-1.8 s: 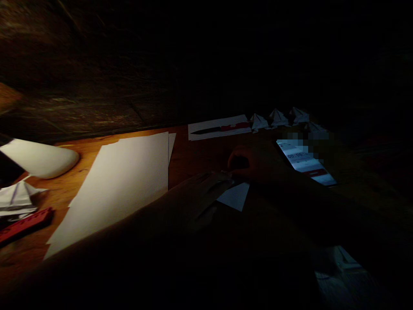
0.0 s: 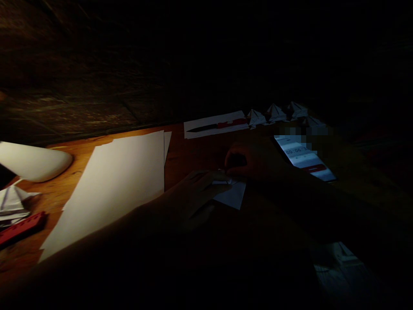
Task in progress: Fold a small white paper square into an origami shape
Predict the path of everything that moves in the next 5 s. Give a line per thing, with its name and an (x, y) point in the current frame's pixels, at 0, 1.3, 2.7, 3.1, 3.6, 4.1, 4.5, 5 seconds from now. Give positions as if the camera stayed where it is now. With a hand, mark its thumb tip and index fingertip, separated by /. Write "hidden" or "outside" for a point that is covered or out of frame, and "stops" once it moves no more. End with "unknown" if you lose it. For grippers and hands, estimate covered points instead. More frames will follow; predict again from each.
left hand: (210, 206)/(236, 188) (211, 205)/(234, 199) stops
right hand: (228, 171)/(227, 167) (231, 174)/(221, 163) (230, 172)/(221, 163) (236, 167)/(222, 162) (229, 172)/(220, 162) (231, 172)/(220, 162) (230, 172)/(221, 162) (229, 172)/(223, 170)

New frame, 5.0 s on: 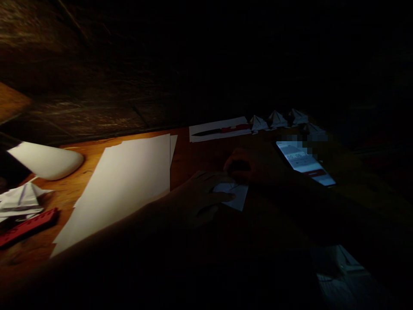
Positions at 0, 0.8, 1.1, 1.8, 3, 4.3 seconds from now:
left hand: (215, 206)/(238, 199) (214, 205)/(229, 193) (216, 198)/(221, 195) (218, 180)/(222, 183) (214, 181)/(215, 178) (210, 196)/(223, 191)
right hand: (232, 174)/(226, 173) (232, 189)/(234, 184) (232, 189)/(234, 189) (234, 189)/(234, 192) (231, 188)/(228, 186) (232, 186)/(227, 181)

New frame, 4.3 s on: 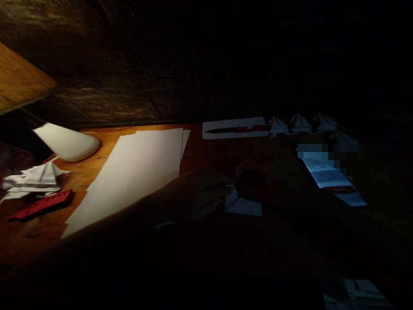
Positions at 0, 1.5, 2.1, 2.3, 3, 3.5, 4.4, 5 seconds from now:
left hand: (219, 198)/(233, 195) (213, 191)/(229, 192) (212, 195)/(234, 193) (228, 209)/(236, 194) (238, 221)/(237, 194) (236, 220)/(239, 200) (234, 218)/(246, 207) (235, 219)/(243, 208)
right hand: (243, 190)/(239, 185) (238, 191)/(236, 190) (239, 191)/(239, 188) (235, 188)/(234, 182) (241, 192)/(232, 184) (242, 191)/(230, 180) (239, 184)/(238, 183) (238, 182)/(237, 182)

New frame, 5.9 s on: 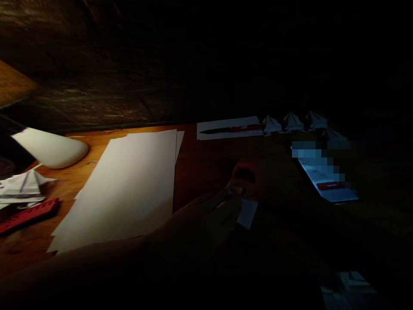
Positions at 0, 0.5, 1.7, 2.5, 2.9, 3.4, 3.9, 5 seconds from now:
right hand: (232, 183)/(233, 182) (232, 182)/(233, 181) (238, 187)/(235, 180) (237, 180)/(233, 179) (236, 180)/(236, 182) (236, 179)/(234, 179) (240, 187)/(233, 176) (242, 183)/(234, 173)

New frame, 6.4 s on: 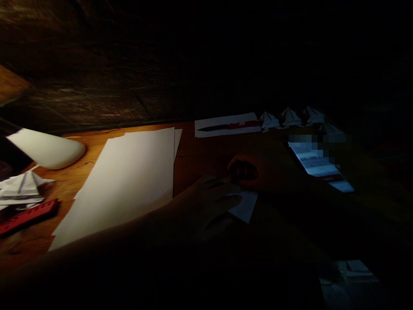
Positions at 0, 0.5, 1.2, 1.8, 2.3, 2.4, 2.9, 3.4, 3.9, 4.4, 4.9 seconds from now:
left hand: (230, 218)/(242, 202) (230, 218)/(243, 201) (230, 218)/(242, 202) (227, 217)/(241, 201) (229, 219)/(242, 201) (228, 219)/(243, 201) (229, 218)/(242, 201) (223, 222)/(239, 204) (228, 187)/(235, 182) (230, 191)/(238, 185) (230, 187)/(232, 177)
right hand: (237, 183)/(229, 173) (238, 186)/(228, 173) (241, 181)/(227, 169) (239, 182)/(228, 166) (233, 188)/(227, 169) (233, 189)/(227, 169) (232, 190)/(226, 170) (233, 186)/(226, 172) (232, 192)/(228, 176) stops

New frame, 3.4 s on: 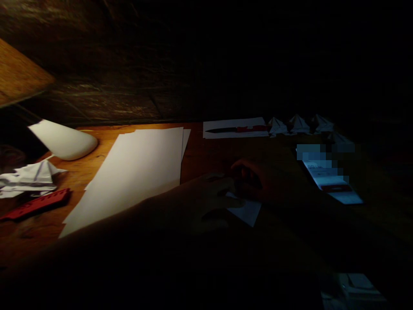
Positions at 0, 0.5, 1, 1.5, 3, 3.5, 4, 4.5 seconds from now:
small folded white paper: (245, 209) (243, 208) (241, 207) (241, 207) (245, 205) (244, 198) (243, 196) (244, 190)
left hand: (227, 223)/(245, 206) (234, 189)/(241, 185) (236, 193)/(244, 188) (235, 188)/(238, 179) (233, 191)/(243, 195) (232, 186)/(232, 188) (235, 192)/(237, 196) (233, 205)/(244, 190)
right hand: (239, 188)/(232, 174) (238, 194)/(234, 178) (238, 191)/(237, 181) (236, 193)/(231, 174) (239, 191)/(231, 168) (249, 186)/(239, 172) (249, 187)/(244, 177) (248, 176)/(253, 171)

